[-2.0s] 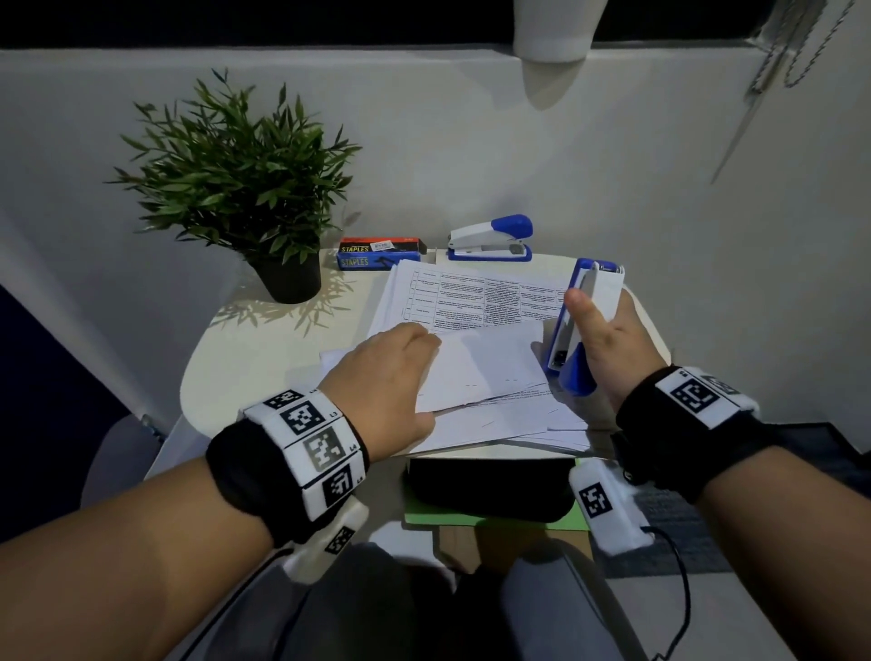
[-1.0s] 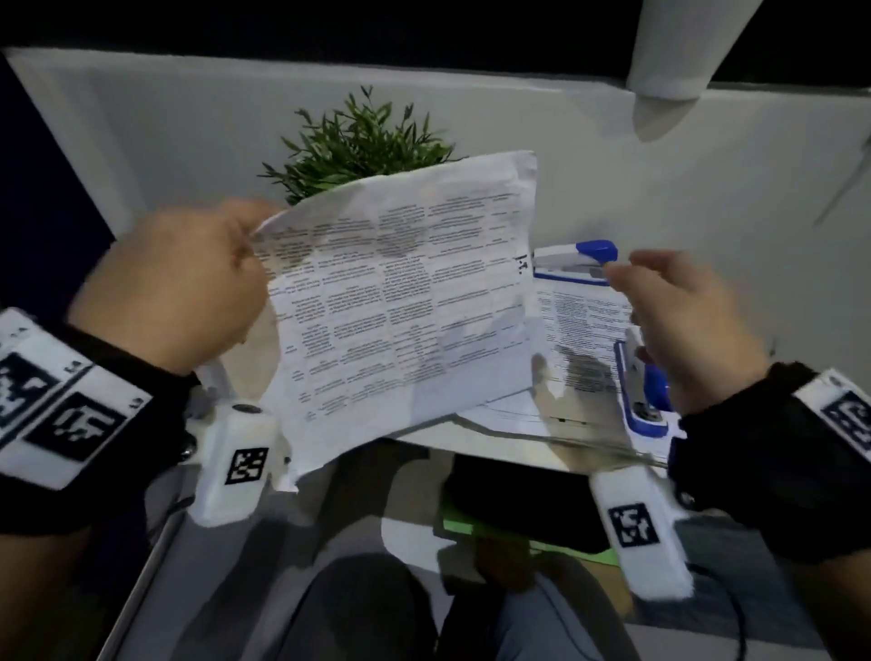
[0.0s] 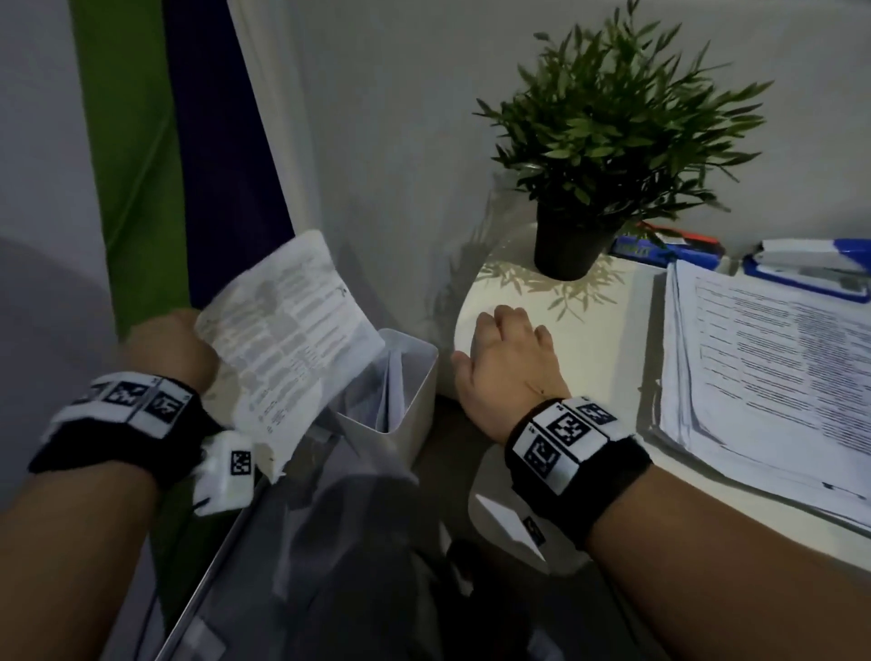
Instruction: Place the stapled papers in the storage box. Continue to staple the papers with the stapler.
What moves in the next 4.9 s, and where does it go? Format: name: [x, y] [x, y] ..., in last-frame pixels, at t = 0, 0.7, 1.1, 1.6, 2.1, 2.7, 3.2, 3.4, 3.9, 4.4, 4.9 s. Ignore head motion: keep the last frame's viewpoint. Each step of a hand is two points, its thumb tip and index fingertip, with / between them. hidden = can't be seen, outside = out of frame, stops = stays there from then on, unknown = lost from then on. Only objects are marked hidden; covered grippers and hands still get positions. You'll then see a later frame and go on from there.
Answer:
printed sheets with text table: [290, 348] [351, 351] [362, 365] [375, 380] [372, 385] [408, 365] hidden hidden hidden hidden hidden
printed sheets with text table: [783, 375] [783, 375] [783, 375] [783, 375] [783, 375] [783, 375] [783, 375] [783, 375] [806, 393] [797, 380] [788, 364]
left hand: [187, 349]/[191, 344] [314, 334]/[308, 335] unknown
right hand: [457, 344]/[482, 318] [449, 352]/[480, 317] [448, 354]/[480, 313] [446, 351]/[478, 311] [454, 373]/[474, 302] [454, 366]/[484, 307] outside outside outside outside outside

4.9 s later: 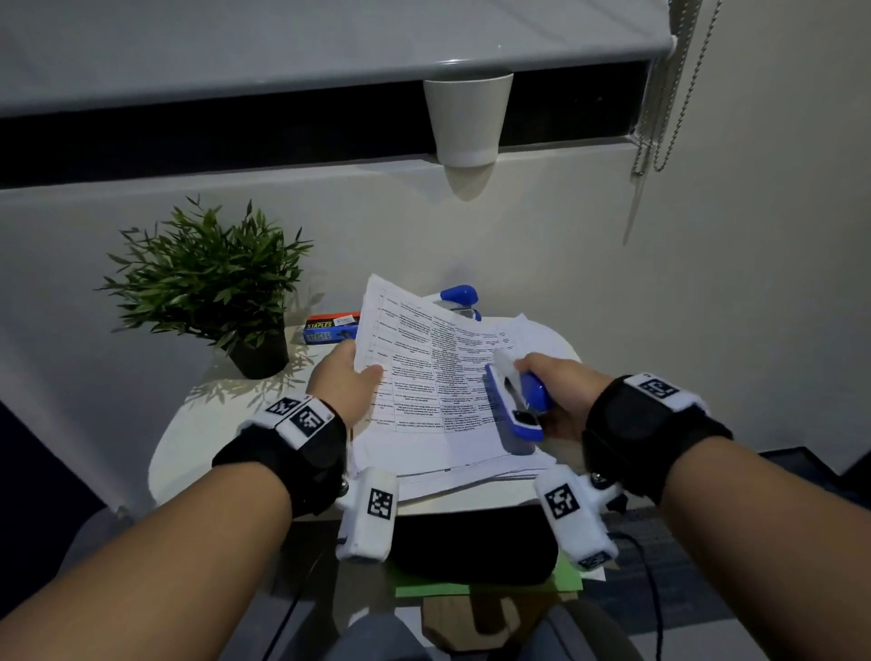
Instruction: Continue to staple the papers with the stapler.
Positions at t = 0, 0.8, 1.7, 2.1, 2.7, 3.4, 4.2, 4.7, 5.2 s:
blue and white stapler: [517, 395] [537, 362] [538, 367] [542, 405] [492, 249] [442, 283] [499, 278] [497, 312] [493, 350]
printed sheets with text table: [433, 382] [411, 382] [428, 353] [437, 463] [455, 474] [467, 495] [454, 477] [433, 504] [432, 524]
left hand: [375, 363]/[375, 349] [309, 339]/[317, 332] [345, 407]/[347, 376] [367, 382]/[339, 366] [397, 387]/[412, 372] [414, 389]/[429, 378] [377, 395]/[392, 372] [347, 413]/[377, 400] [371, 421]/[398, 424]
right hand: [514, 369]/[513, 387] [524, 386]/[528, 373] [521, 361]/[519, 367] [541, 433]/[535, 413] [464, 235]/[480, 232] [431, 222]/[433, 283] [500, 220]/[490, 270] [501, 268]/[486, 294] [477, 326]/[490, 328]

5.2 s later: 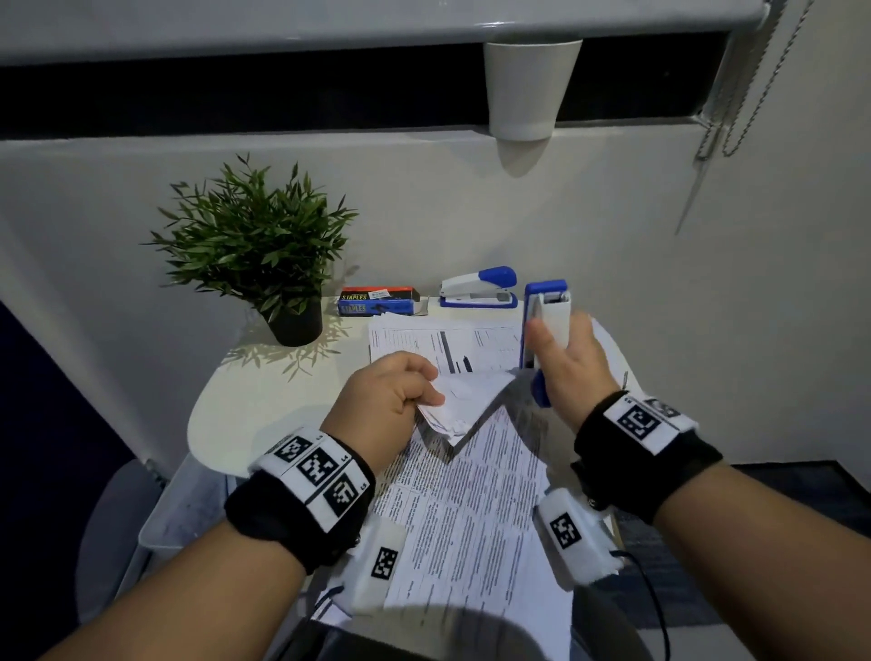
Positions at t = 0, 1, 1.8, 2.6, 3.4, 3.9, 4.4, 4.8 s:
blue and white stapler: [546, 334] [551, 338] [624, 280] [505, 379] [510, 425] [506, 452] [571, 261] [532, 294]
printed sheets with text table: [463, 504] [455, 503] [484, 482] [475, 482] [479, 513] [496, 529] [498, 494] [498, 495]
left hand: [411, 397]/[439, 402] [414, 390]/[438, 387] [435, 362]/[439, 357] [419, 355]/[418, 341] [421, 388]/[439, 393] [422, 431]/[434, 432] [418, 377]/[430, 361] [430, 360]/[445, 342]
right hand: [529, 308]/[539, 311] [549, 285]/[525, 314] [625, 221]/[612, 246] [472, 377]/[498, 375] [475, 424]/[489, 416] [504, 477]/[505, 445] [557, 246]/[554, 268] [513, 260]/[514, 271]

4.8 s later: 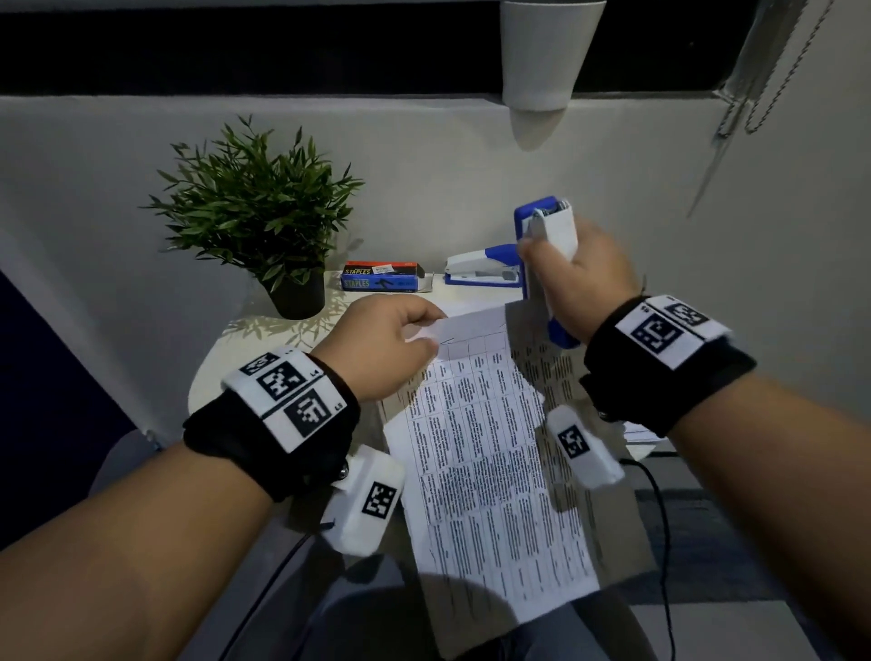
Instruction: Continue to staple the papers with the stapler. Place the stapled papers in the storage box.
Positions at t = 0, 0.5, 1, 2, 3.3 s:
blue and white stapler: [546, 266] [559, 279] [518, 334] [504, 430] [523, 379]
printed sheets with text table: [501, 470] [495, 470] [467, 444] [467, 489] outside
left hand: [435, 334]/[451, 316] [467, 344]/[474, 330] [411, 316]/[415, 307] [418, 400]/[474, 376] outside
right hand: [526, 231]/[526, 245] [554, 209]/[541, 282] [480, 327]/[522, 341] [475, 458]/[509, 417] [182, 410]/[208, 357]

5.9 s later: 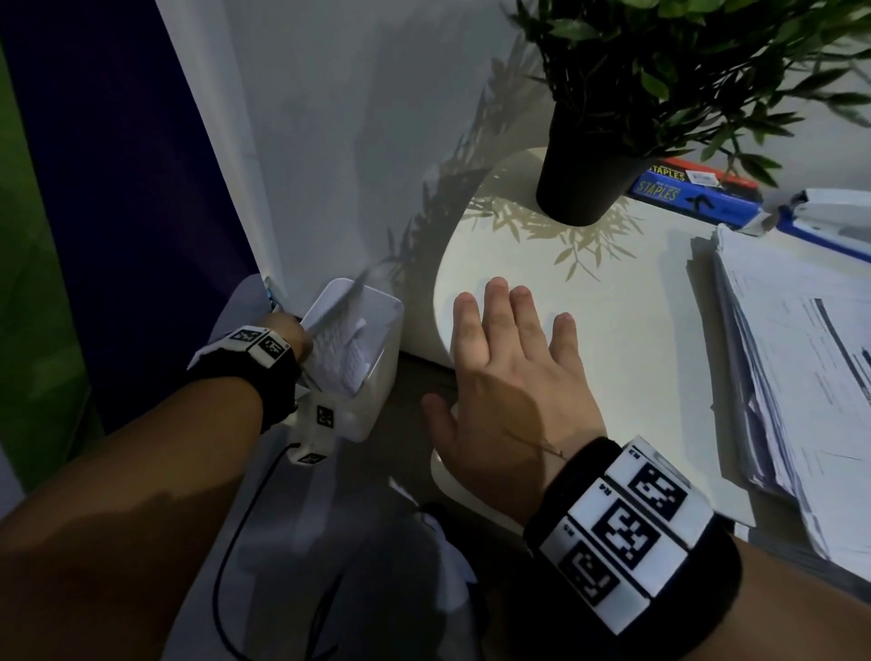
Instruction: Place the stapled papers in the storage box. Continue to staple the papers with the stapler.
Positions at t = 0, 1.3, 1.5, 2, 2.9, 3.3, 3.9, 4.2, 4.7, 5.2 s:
form sheets with black stripes: [817, 382] [817, 382] [817, 382] [817, 382] [803, 389] [843, 390] [857, 366] [863, 396] [834, 486] outside
left hand: [296, 345]/[292, 342] [489, 277]/[496, 267] [723, 350]/[735, 338] [820, 340]/[746, 321] [850, 370]/[840, 333] [816, 380]/outside [839, 355]/[838, 306] [845, 372]/[843, 323] [822, 439]/[862, 399] outside
right hand: [424, 383]/[466, 279] [479, 397]/[489, 322] [784, 415]/[734, 337] outside outside outside outside outside outside outside

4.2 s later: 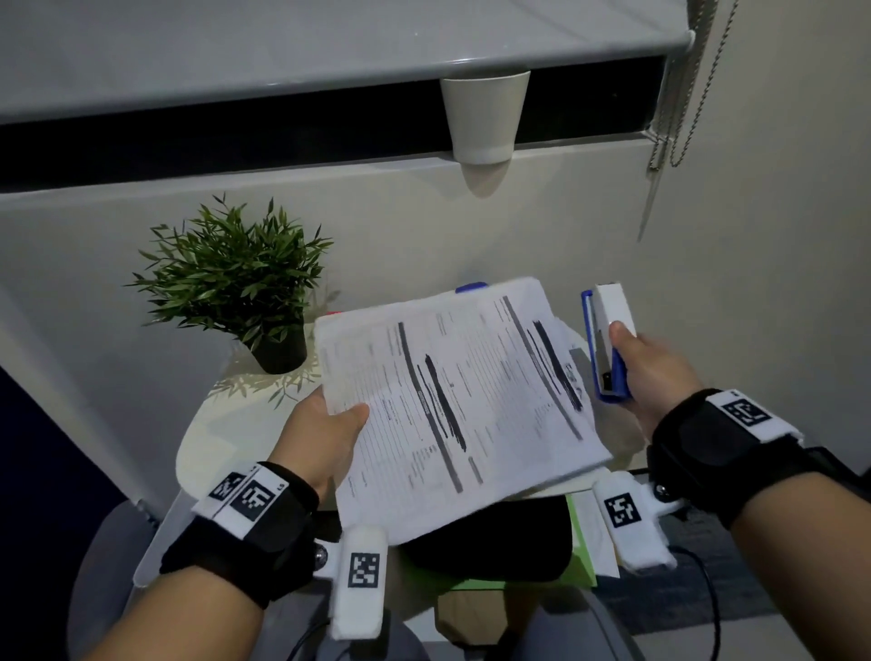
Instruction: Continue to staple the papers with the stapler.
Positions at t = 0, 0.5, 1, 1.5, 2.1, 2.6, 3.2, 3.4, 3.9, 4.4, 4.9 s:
blue and white stapler: [608, 342] [580, 282] [530, 294] [520, 295] [520, 355] [479, 371] [479, 386] [494, 434] [500, 455] [463, 374] [484, 334]
form sheets with black stripes: [456, 402] [471, 461] [462, 452] [449, 454] [425, 458] [420, 453] [430, 458] [430, 466] [438, 470] [436, 467] [446, 463]
left hand: [364, 405]/[368, 380] [384, 441]/[396, 411] [390, 423]/[400, 403] [372, 432]/[386, 409] [330, 441]/[345, 413] [332, 440]/[346, 415] [406, 473]/[423, 433] [397, 479]/[423, 434] [394, 454]/[413, 388] [416, 454]/[424, 369] [341, 386]/[342, 359]
right hand: [607, 316]/[602, 359] [575, 229]/[580, 250] [522, 230]/[526, 273] [511, 228]/[516, 280] [497, 363]/[494, 348] [473, 385]/[471, 354] [468, 401]/[470, 371] [493, 441]/[479, 415] [503, 461]/[480, 430] [461, 387]/[468, 362] [465, 342]/[474, 327]

